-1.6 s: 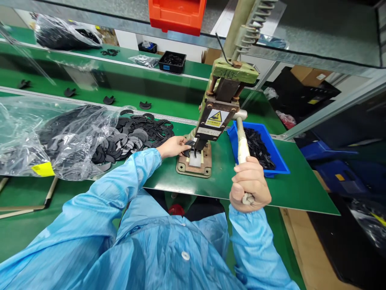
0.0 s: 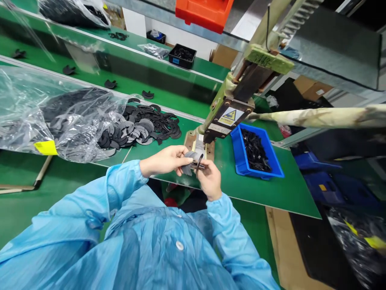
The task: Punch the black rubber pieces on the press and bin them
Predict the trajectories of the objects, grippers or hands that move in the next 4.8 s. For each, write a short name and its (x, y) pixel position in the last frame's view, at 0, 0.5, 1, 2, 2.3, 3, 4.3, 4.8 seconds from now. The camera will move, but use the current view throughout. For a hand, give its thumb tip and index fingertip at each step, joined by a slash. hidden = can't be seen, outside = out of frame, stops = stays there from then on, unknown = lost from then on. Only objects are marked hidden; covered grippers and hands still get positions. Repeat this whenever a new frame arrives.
black crescent rubber piece: (198, 165) (201, 173) (199, 165) (184, 122) (163, 100) stops
black crescent rubber piece: (189, 162) (191, 170) (196, 167) (181, 125) hidden hidden hidden hidden
left hand: (198, 161)/(187, 161) (202, 167)/(190, 167) (196, 168)/(185, 172) (184, 121)/(179, 124) (173, 101)/(171, 100) (166, 114)/(159, 105) (172, 152)/(179, 151) (173, 151)/(178, 150)
right hand: (196, 169)/(199, 163) (196, 173)/(196, 171) (197, 174)/(195, 172) (223, 173)/(223, 169) (222, 173)/(221, 170) (220, 173)/(219, 170) unknown

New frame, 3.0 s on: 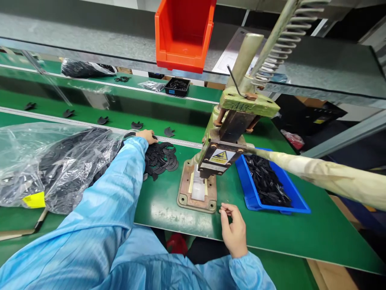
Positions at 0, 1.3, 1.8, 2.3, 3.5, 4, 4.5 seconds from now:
tape-wrapped press lever: (320, 173) (320, 173) (320, 173) (320, 173) (320, 173) (320, 173) (338, 185)
thin black plastic clip: hidden hidden hidden (168, 234) (187, 256) (189, 264) (197, 195)
left hand: (160, 144)/(154, 136) (164, 188)/(174, 186) (165, 187)/(173, 184) (166, 195)/(171, 192) (182, 235)/(186, 227) (190, 236)/(186, 224) (195, 179)/(191, 176)

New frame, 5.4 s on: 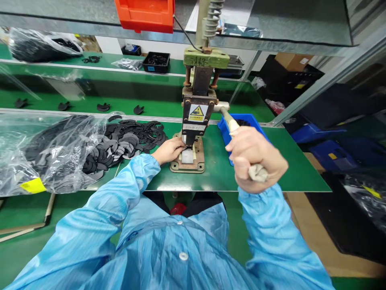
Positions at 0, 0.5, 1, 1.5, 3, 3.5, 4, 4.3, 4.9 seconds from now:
tape-wrapped press lever: (238, 137) (228, 144) stops
black crescent rubber piece: (159, 163) (159, 163) (161, 158) (169, 145) (187, 147) stops
black crescent rubber piece: hidden hidden hidden hidden hidden (156, 119) (155, 121) (155, 122) (145, 122)
left hand: (184, 147)/(186, 149) (161, 154)/(159, 150) (160, 161)/(160, 160) (169, 148)/(166, 150) (151, 123)/(150, 120) (153, 124)/(154, 121) unknown
right hand: (234, 156)/(237, 165) (218, 172)/(223, 177) stops

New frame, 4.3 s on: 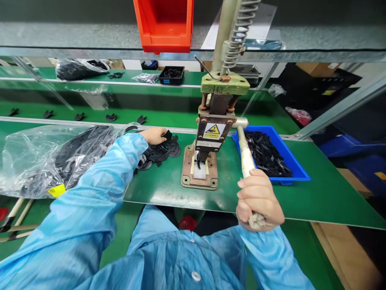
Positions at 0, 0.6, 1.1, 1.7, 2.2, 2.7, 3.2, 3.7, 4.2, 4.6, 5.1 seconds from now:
tape-wrapped press lever: (248, 165) (249, 169) (241, 168) (240, 165) (240, 164) (290, 123) (311, 123) stops
black crescent rubber piece: (198, 161) (198, 161) (198, 161) (198, 161) (198, 161) (192, 164) (194, 196) (190, 201) (183, 200) (168, 138) (165, 124)
black crescent rubber piece: (167, 135) (158, 135) (186, 158) (191, 159) (191, 159) (186, 164) (187, 191) (189, 188) (191, 199) (172, 140) hidden
left hand: (165, 141)/(165, 138) (161, 142)/(162, 136) (191, 160)/(186, 160) (195, 161)/(192, 160) (197, 162)/(191, 162) (193, 162)/(187, 165) (196, 190)/(190, 191) (196, 190)/(188, 191) (196, 191)/(188, 185) (175, 136)/(170, 140) (171, 134)/(170, 132)
right hand: (240, 201)/(241, 206) (239, 200)/(241, 206) (239, 201)/(241, 204) (238, 200)/(242, 204) (239, 202)/(243, 207) (282, 143)/(315, 116) (195, 192)/(196, 188) (200, 196)/(198, 191) (198, 200)/(195, 198) (226, 187)/(225, 181) (227, 185)/(225, 181)

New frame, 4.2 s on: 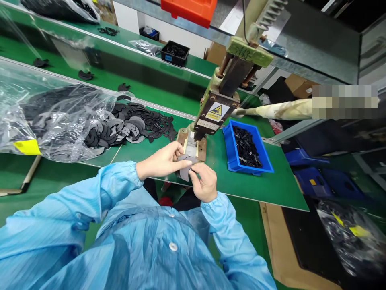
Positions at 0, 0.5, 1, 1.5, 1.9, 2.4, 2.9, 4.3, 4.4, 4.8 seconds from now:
tape-wrapped press lever: (305, 108) (305, 108) (305, 108) (305, 108) (305, 108) (305, 108) (305, 108) (277, 131) (260, 138) (242, 145)
black crescent rubber piece: (188, 162) (172, 111) (162, 93) stops
black crescent rubber piece: (185, 171) (170, 119) hidden hidden hidden hidden hidden hidden hidden hidden
thin black plastic clip: hidden hidden hidden hidden hidden (251, 156) (214, 168) (198, 142) stops
left hand: (192, 164)/(185, 159) (174, 116)/(168, 118) (168, 113)/(167, 111) (173, 123)/(173, 120) (173, 144)/(177, 139) (161, 150)/(165, 143) (194, 173)/(199, 162) (189, 143)/(192, 145) (189, 144)/(192, 146) (168, 133)/(171, 133)
right hand: (190, 173)/(188, 171) (213, 168)/(213, 164) (213, 167)/(212, 164) (214, 168)/(212, 165) (245, 153)/(245, 151) (245, 152)/(248, 151) (206, 176)/(214, 165) (272, 137)/(269, 142) (248, 153)/(251, 160) (225, 167)/(229, 172)

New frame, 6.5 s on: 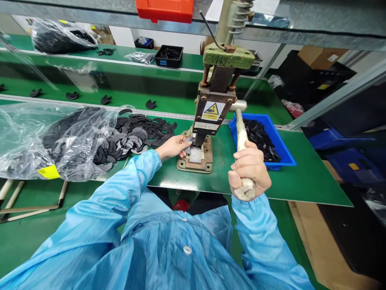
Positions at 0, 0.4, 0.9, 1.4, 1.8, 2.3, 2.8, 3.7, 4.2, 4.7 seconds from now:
tape-wrapped press lever: (242, 143) (242, 144) (243, 143) (243, 144) (242, 142) (243, 142) (242, 141) (243, 142) (244, 143) (300, 90)
black crescent rubber piece: hidden hidden hidden (172, 138) (172, 138) (172, 137) (173, 139) (188, 144) stops
left hand: (194, 142)/(186, 145) (199, 145)/(194, 145) (195, 149)/(194, 147) (175, 143)/(171, 137) (174, 143)/(169, 137) (173, 144)/(168, 138) (175, 144)/(171, 145) (193, 143)/(188, 144) stops
right hand: (228, 171)/(235, 176) (230, 171)/(235, 176) (230, 170)/(235, 175) (230, 170)/(234, 174) (230, 170)/(235, 175) (231, 170)/(236, 176) (229, 170)/(235, 175) (230, 169)/(235, 174) (230, 169)/(235, 174) (230, 143)/(236, 135)

